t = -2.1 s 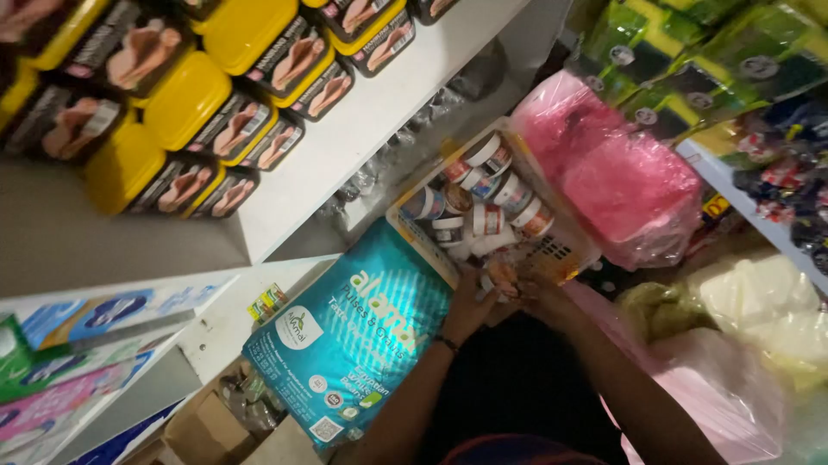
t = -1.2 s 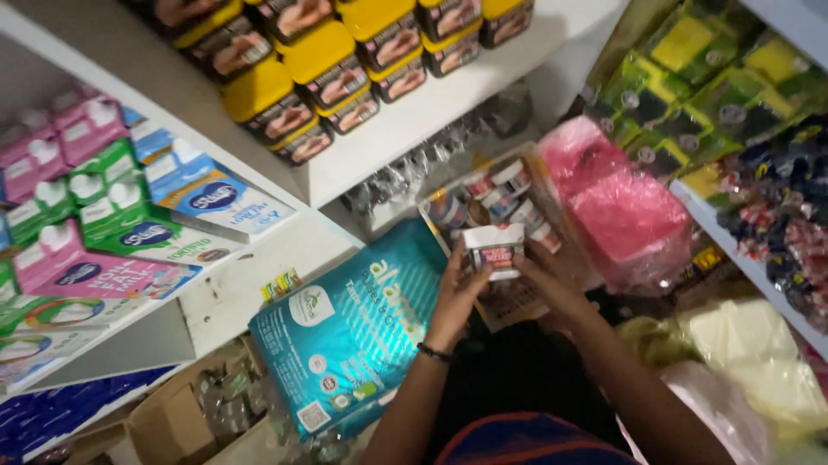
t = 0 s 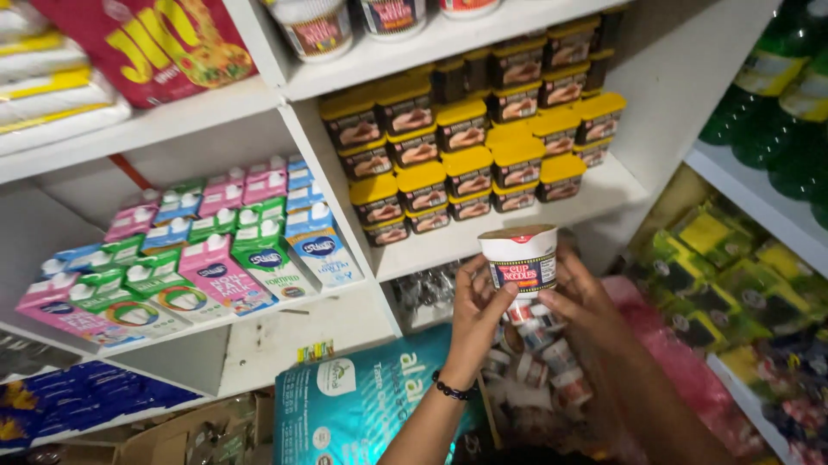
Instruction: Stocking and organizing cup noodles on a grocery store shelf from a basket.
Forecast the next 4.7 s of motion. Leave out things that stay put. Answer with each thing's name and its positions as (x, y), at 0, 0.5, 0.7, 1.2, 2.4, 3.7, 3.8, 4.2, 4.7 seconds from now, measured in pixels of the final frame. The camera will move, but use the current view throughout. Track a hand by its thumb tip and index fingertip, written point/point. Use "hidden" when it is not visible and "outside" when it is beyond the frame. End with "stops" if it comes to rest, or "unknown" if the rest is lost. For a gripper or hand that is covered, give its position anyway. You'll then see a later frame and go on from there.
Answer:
navy-label noodle cup with red lid tab: (520, 260) (536, 127) (541, 57) outside outside outside outside outside outside
left hand: (511, 286)/(490, 255) (518, 178)/(482, 131) (521, 112)/(478, 61) outside outside outside outside outside outside
right hand: (542, 295)/(546, 240) (561, 176)/(586, 92) (572, 109)/(603, 19) outside outside outside outside outside outside

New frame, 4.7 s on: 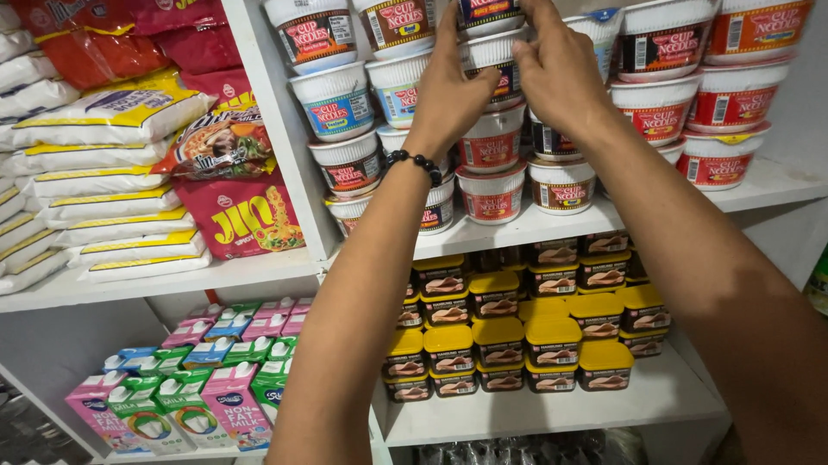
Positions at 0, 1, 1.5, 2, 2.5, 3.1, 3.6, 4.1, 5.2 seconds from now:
left hand: (492, 71)/outside outside outside outside outside outside outside outside outside
right hand: (515, 44)/outside outside outside outside outside outside outside outside outside

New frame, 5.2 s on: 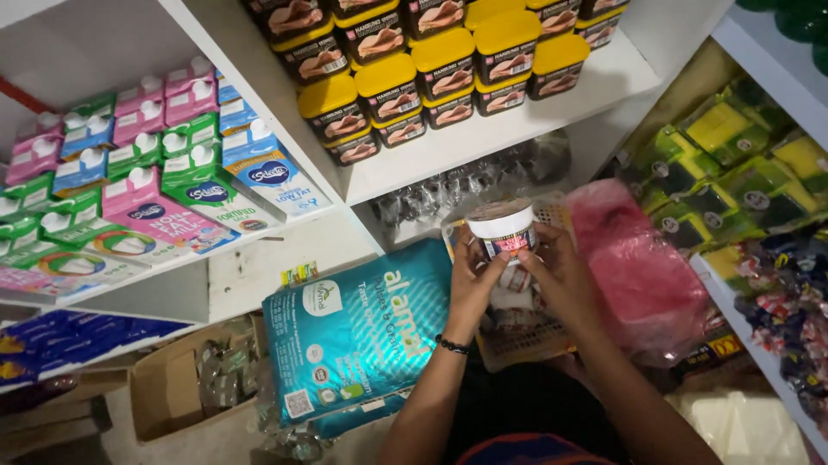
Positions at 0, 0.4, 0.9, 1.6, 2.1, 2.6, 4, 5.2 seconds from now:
black-label noodle cup: (503, 230) (486, 240) (539, 115) hidden hidden hidden hidden hidden
left hand: (505, 255)/(476, 223) (491, 263)/(463, 233) (533, 170)/(471, 117) unknown
right hand: (524, 255)/(533, 228) (511, 260)/(527, 237) (564, 173)/(598, 106) unknown

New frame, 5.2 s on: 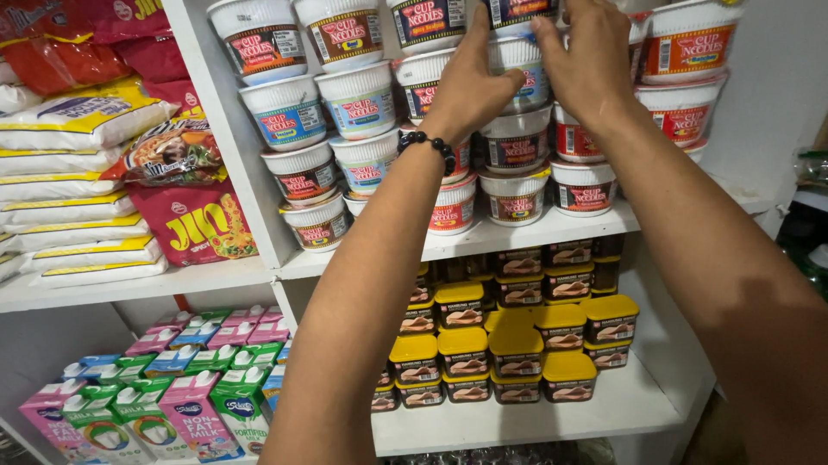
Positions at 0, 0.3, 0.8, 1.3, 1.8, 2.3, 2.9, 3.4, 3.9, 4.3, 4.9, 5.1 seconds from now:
orange-label noodle cup: hidden hidden hidden outside outside outside outside outside outside outside (478, 464) (472, 453)
left hand: (520, 74)/outside (517, 80)/(488, 8) (517, 420)/(511, 368) outside outside outside outside outside outside outside outside outside
right hand: (539, 24)/(548, 8) (559, 32)/(577, 22) (569, 389)/(564, 381) outside outside outside outside outside outside outside outside outside

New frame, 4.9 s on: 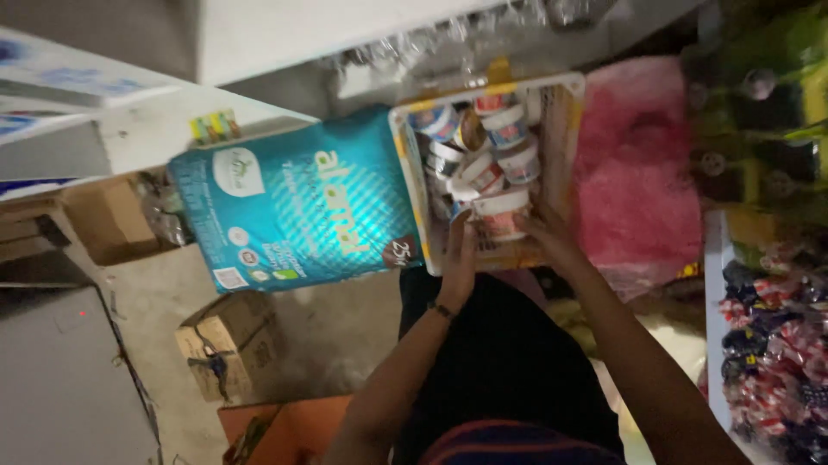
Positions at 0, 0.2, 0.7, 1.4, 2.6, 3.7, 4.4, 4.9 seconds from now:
orange-label noodle cup: (502, 216) (519, 265) hidden hidden hidden hidden hidden hidden
left hand: (470, 227)/(468, 211) (484, 234)/(469, 212) (473, 233)/(460, 203) (474, 245)/(458, 208) (642, 176)/(590, 55) unknown
right hand: (517, 216)/(527, 190) (530, 212)/(520, 193) (531, 228)/(531, 189) (542, 226)/(539, 191) (726, 148)/(782, 56) unknown

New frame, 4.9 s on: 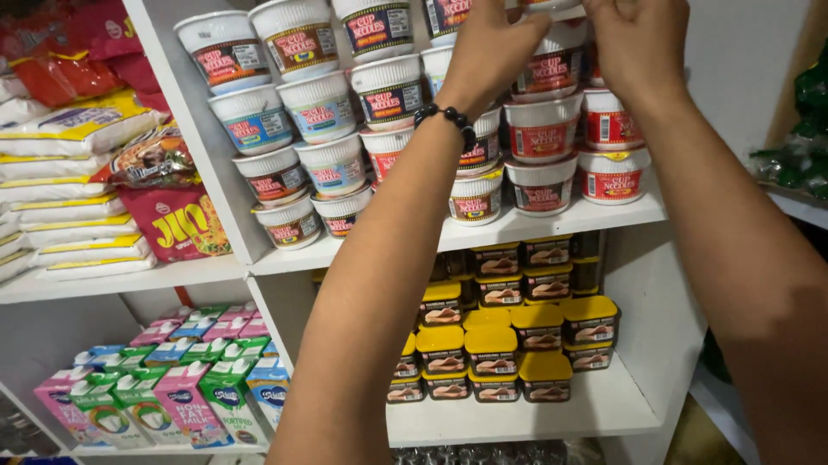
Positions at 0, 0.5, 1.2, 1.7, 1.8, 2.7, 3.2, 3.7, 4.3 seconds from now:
orange-label noodle cup: (554, 5) outside outside outside outside hidden hidden hidden hidden
left hand: (544, 18)/outside (539, 26)/outside (545, 32)/outside (555, 47)/outside (555, 46)/outside outside/(510, 461) outside outside outside
right hand: outside/(595, 13) (590, 4)/outside (573, 16)/outside (572, 30)/outside (571, 32)/outside outside/(566, 459) outside outside outside

